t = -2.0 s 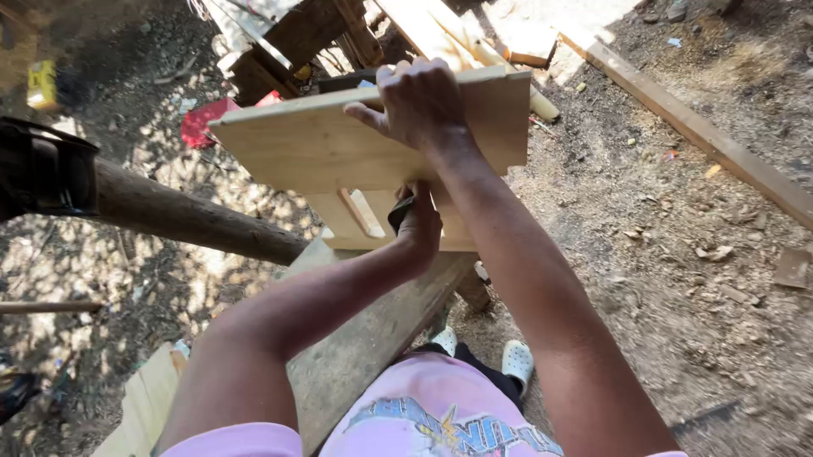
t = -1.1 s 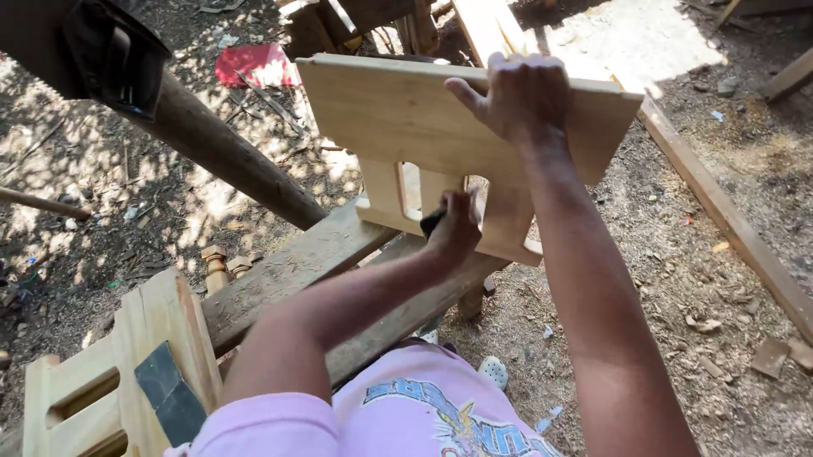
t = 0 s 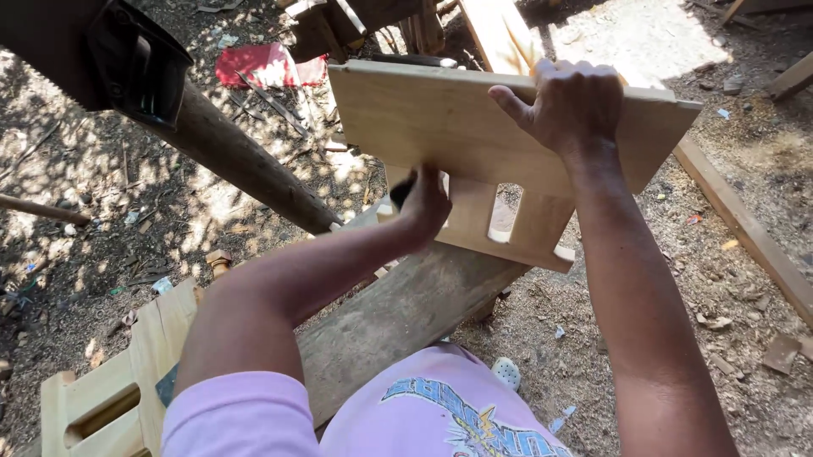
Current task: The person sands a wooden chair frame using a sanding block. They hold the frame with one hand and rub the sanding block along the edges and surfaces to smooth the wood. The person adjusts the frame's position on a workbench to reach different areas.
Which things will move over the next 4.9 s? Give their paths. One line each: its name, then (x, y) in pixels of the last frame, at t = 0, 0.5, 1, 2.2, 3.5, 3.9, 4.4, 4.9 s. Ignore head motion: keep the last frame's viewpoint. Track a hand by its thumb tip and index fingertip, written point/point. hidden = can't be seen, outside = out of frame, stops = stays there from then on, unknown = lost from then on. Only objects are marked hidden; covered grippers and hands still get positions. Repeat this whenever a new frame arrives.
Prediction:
slotted wooden chair panel: (489, 165) (485, 165) (465, 160) (468, 161) (482, 159) (483, 156) (477, 158) (465, 166)
dark folded sandpaper: (403, 192) (404, 220) (422, 284) (399, 290) (370, 213) (374, 213) (375, 204) (379, 203)
left hand: (420, 212)/(421, 192) (427, 225)/(430, 200) (420, 307)/(432, 274) (396, 184)/(382, 170) (384, 225)/(375, 198) (393, 220)/(373, 194) (384, 227)/(367, 187) (385, 219)/(373, 185)
right hand: (491, 95)/(550, 95) (497, 96)/(554, 95) (502, 99)/(547, 93) (494, 110)/(548, 107) (518, 97)/(552, 101) (530, 96)/(568, 98) (521, 102)/(569, 103) (505, 105)/(553, 104)

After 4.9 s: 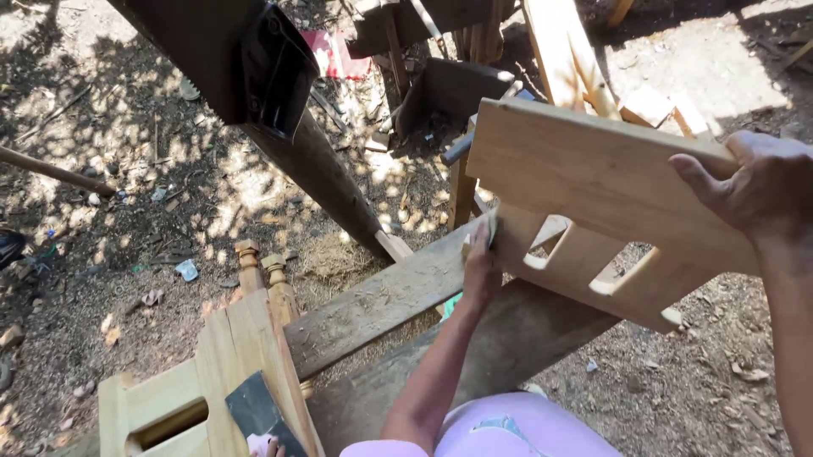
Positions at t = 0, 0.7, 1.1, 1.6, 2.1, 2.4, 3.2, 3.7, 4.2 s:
dark folded sandpaper: (488, 231) (467, 244) (468, 239) (492, 215) (492, 209) (492, 207) (496, 220) (491, 187) (481, 185)
left hand: (493, 249)/(484, 211) (491, 240)/(486, 216) (486, 232)/(483, 225) (497, 233)/(493, 199) (497, 224)/(488, 187) (500, 233)/(484, 196) (512, 230)/(490, 199) (510, 196)/(481, 172) (496, 181)/(469, 169)
right hand: (682, 163)/(734, 169) (684, 163)/(739, 169) (673, 159)/(729, 161) (664, 164)/(719, 175) (665, 162)/(718, 172) stops

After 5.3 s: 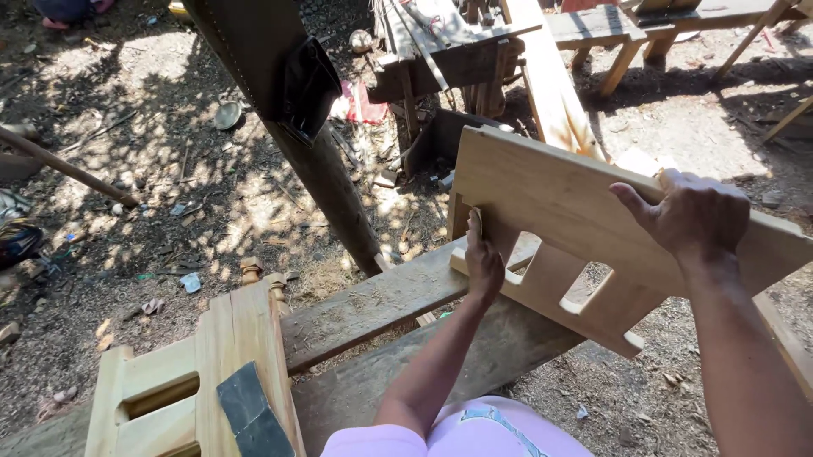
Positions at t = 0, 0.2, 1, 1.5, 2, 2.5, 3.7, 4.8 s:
slotted wooden chair panel: (578, 235) (579, 240) (576, 237) (587, 235) (583, 237) (585, 241) (574, 260) (582, 185)
dark folded sandpaper: (476, 225) (481, 228) (477, 227) (479, 218) (468, 213) (465, 227) (461, 317) (433, 225)
left hand: (483, 243)/(470, 209) (478, 245)/(470, 210) (478, 227)/(472, 208) (482, 223)/(485, 216) (454, 202)/(476, 218) (440, 202)/(457, 201) (430, 293)/(452, 287) (398, 208)/(416, 195)
right hand: (617, 193)/(665, 200) (616, 193)/(663, 202) (619, 195)/(668, 205) (622, 193)/(669, 199) (622, 200)/(673, 206) (625, 204)/(674, 209) (532, 224)/(572, 202) (681, 154)/(690, 146)

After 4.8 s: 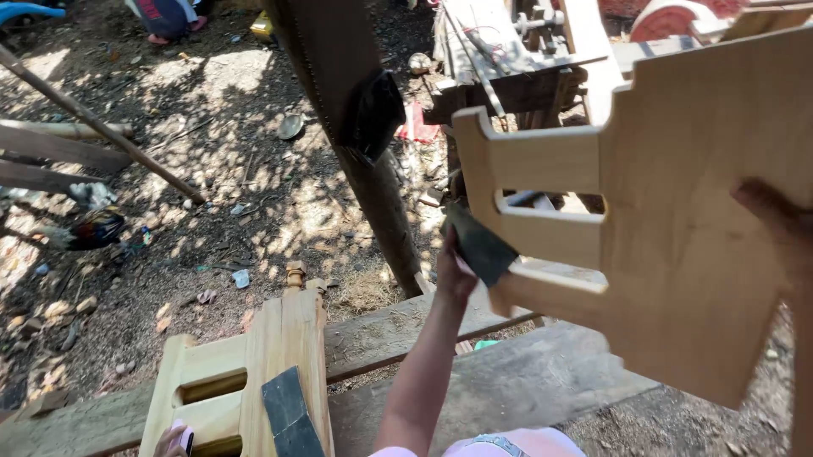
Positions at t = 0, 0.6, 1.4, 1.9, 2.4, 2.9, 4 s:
slotted wooden chair panel: (642, 222) (622, 269) (602, 262) (614, 246) (606, 263) (625, 248) (649, 264)
dark folded sandpaper: (480, 246) (614, 176) (645, 187) (641, 195) (619, 223) outside (688, 375)
left hand: (447, 227)/(466, 216) (622, 153)/(626, 158) (665, 176)/(665, 169) (660, 189)/(663, 186) (652, 220)/(645, 206) (680, 208)/(668, 173) (672, 243)/(697, 215)
right hand: (755, 200)/(765, 192) (709, 324)/(681, 302) (655, 341)/(604, 329) (629, 303)/(591, 311) (638, 240)/(638, 229) outside (707, 364)/(696, 352)

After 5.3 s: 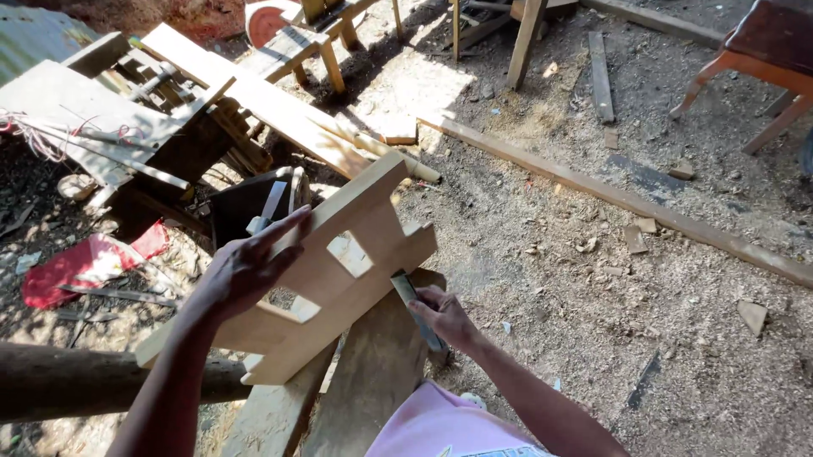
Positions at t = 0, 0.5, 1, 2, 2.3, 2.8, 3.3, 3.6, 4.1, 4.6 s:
slotted wooden chair panel: (324, 279) (328, 284) (320, 289) (315, 275) (315, 275) (316, 273) (312, 271) (300, 282) stops
dark folded sandpaper: (415, 308) (392, 289) (427, 287) (363, 244) (380, 270) (388, 257) (440, 276) (396, 284) (369, 277) (358, 267)
left hand: (300, 252)/(301, 209) (323, 257)/(325, 208) (322, 248)/(321, 192) (309, 225)/(299, 178) (309, 226)/(296, 178) (306, 260)/(287, 221) (308, 230)/(297, 182) (302, 242)/(298, 189) (295, 220)/(277, 196) (297, 220)/(276, 198)
right hand: (412, 306)/(410, 298) (394, 307)/(385, 291) (429, 304)/(428, 289) (362, 255)/(362, 244) (370, 265)/(371, 257) (389, 265)/(386, 258) (434, 272)/(430, 266) (397, 297)/(391, 286) (360, 273)/(360, 265) (350, 266)/(355, 261)

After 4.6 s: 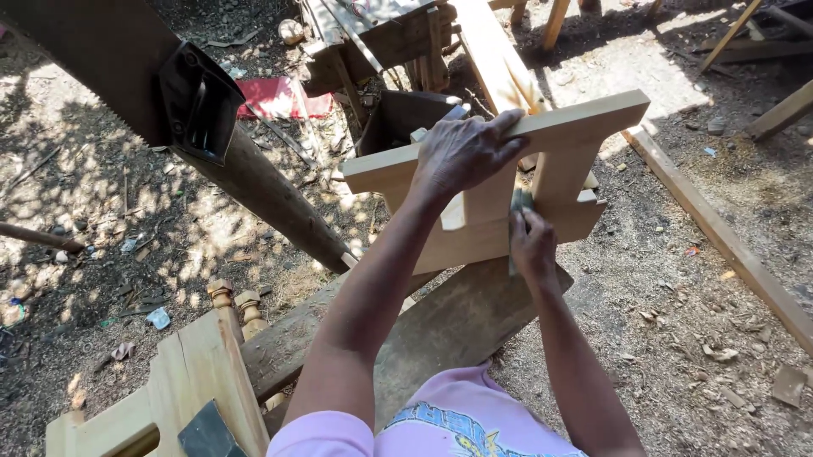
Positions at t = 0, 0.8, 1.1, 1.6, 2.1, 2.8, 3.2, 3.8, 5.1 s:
dark folded sandpaper: (520, 218) (521, 206) (522, 207) (521, 219) (526, 213) (523, 202) (526, 205) (529, 217) (524, 217)
right hand: (516, 213)/(519, 211) (513, 219)/(518, 212) (512, 223)/(517, 217) (514, 223)/(518, 215) (514, 228)/(520, 218) (519, 217)/(522, 204) (527, 224)/(519, 202) (532, 229)/(526, 208) (514, 209)/(511, 212)

